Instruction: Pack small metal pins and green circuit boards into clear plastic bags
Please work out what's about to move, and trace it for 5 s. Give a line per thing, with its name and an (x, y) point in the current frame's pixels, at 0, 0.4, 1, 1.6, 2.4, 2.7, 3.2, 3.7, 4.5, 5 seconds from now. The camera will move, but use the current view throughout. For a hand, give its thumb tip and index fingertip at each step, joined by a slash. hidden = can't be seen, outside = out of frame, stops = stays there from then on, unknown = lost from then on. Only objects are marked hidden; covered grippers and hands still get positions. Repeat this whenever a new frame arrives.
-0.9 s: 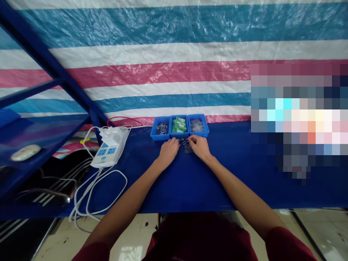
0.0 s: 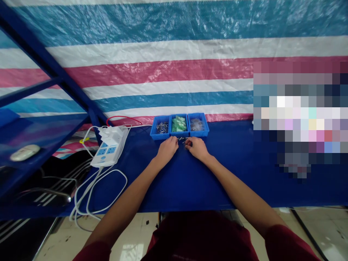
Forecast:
small metal pin: hidden (183, 140) (182, 139) (182, 140) (182, 138) (181, 140) (183, 139) (182, 138) (181, 139) (161, 126)
left hand: (176, 143)/(178, 144) (181, 143)/(183, 142) (182, 139)/(181, 140) (181, 138)/(179, 148) (181, 139)/(178, 137) (181, 140)/(178, 139) (181, 139)/(179, 144) (181, 138)/(181, 140) (180, 139)/(180, 143) (161, 129)/(160, 127)
right hand: (187, 146)/(185, 145) (187, 138)/(183, 139) (185, 138)/(184, 142) (184, 138)/(189, 148) (187, 136)/(185, 138) (184, 141)/(182, 142) (187, 136)/(186, 140) stops

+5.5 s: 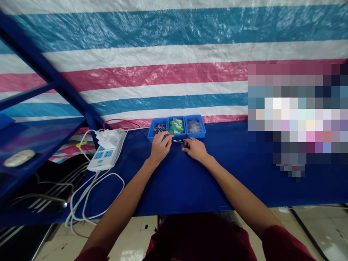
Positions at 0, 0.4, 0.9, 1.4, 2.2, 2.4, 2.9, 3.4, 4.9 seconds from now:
left hand: (171, 138)/(175, 137) (176, 143)/(180, 142) (177, 144)/(181, 143) (177, 144)/(181, 143) (179, 144)/(179, 147) (177, 143)/(175, 150) (177, 141)/(180, 141) (172, 136)/(175, 141) (170, 137)/(171, 144)
right hand: (183, 150)/(185, 146) (185, 145)/(185, 143) (183, 147)/(186, 143) (183, 143)/(184, 143) (182, 140)/(180, 140) (181, 142)/(181, 147) (180, 141)/(182, 150) (184, 138)/(185, 148) (185, 137)/(186, 147)

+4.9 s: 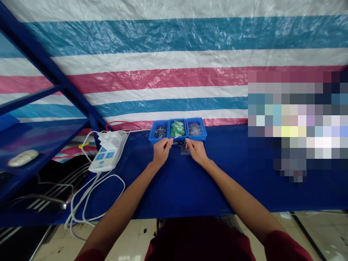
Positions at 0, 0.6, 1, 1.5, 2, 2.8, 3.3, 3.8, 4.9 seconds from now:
small clear plastic bag: (185, 152) (185, 152) (184, 148) (180, 144) (180, 146) (181, 148) (179, 148) (181, 148) hidden
left hand: (171, 139)/(172, 147) (172, 140)/(172, 142) (175, 142)/(177, 141) (178, 142)/(177, 143) (179, 144)/(178, 145) (180, 145)/(179, 145) (177, 140)/(177, 144) (180, 144)/(179, 149) (178, 147)/(178, 148)
right hand: (186, 140)/(187, 150) (183, 153)/(184, 150) (184, 148)/(183, 148) (182, 143)/(181, 142) (182, 144)/(182, 146) stops

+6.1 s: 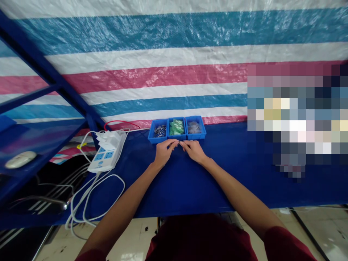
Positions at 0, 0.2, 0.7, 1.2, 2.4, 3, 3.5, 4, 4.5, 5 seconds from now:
small metal pin: (179, 141) (180, 140) (179, 139) (178, 139) (157, 126) hidden hidden hidden hidden hidden
left hand: (177, 142)/(179, 142) (175, 139)/(177, 139) (175, 140)/(177, 140) (175, 141)/(179, 138) (155, 128)/(153, 131) (177, 144)/(176, 141) (177, 146)/(177, 143) (178, 144)/(178, 140) (178, 142)/(178, 143) (179, 143)/(178, 144)
right hand: (180, 142)/(184, 152) (181, 140)/(185, 151) (183, 139)/(186, 149) (185, 138)/(186, 147) (186, 138)/(188, 146) (188, 144)/(188, 142) (188, 145)/(188, 144) (187, 143)/(187, 142) (183, 142)/(181, 143) (183, 140)/(182, 144)

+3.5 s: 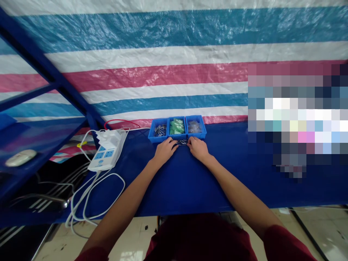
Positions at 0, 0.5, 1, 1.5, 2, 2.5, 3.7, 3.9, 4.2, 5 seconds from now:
small metal pin: hidden hidden (180, 141) (180, 140) (180, 139) (181, 138) (179, 141) (169, 136) (160, 129) hidden
left hand: (178, 146)/(178, 142) (179, 143)/(178, 139) (178, 142)/(179, 142) (179, 142)/(178, 143) (175, 138)/(177, 137) (177, 140)/(178, 140) (177, 139)/(177, 143) (167, 136)/(168, 137) (158, 130)/(157, 130) (179, 143)/(180, 140)
right hand: (188, 144)/(188, 143) (188, 142)/(187, 142) (183, 142)/(182, 142) (183, 140)/(182, 143) (183, 139)/(185, 147) (185, 137)/(185, 144) (183, 141)/(182, 147) (186, 138)/(184, 142) (186, 144)/(184, 144) (186, 142)/(185, 142)

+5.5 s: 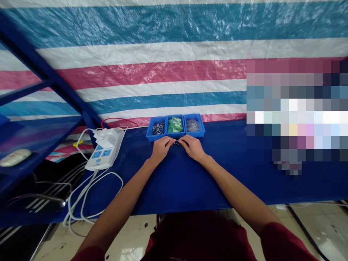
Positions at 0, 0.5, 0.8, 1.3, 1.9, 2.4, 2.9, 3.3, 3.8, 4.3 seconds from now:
small metal pin: (177, 141) (178, 140) (178, 139) (177, 137) (179, 139) (177, 142) (169, 134) (157, 128) hidden hidden
left hand: (175, 140)/(175, 144) (175, 139)/(174, 146) (176, 140)/(178, 140) (169, 131)/(173, 132) (176, 139)/(175, 137) (177, 139)/(177, 135) (166, 134)/(164, 143) (157, 130)/(154, 130) (175, 141)/(176, 140) (176, 142)/(177, 143)

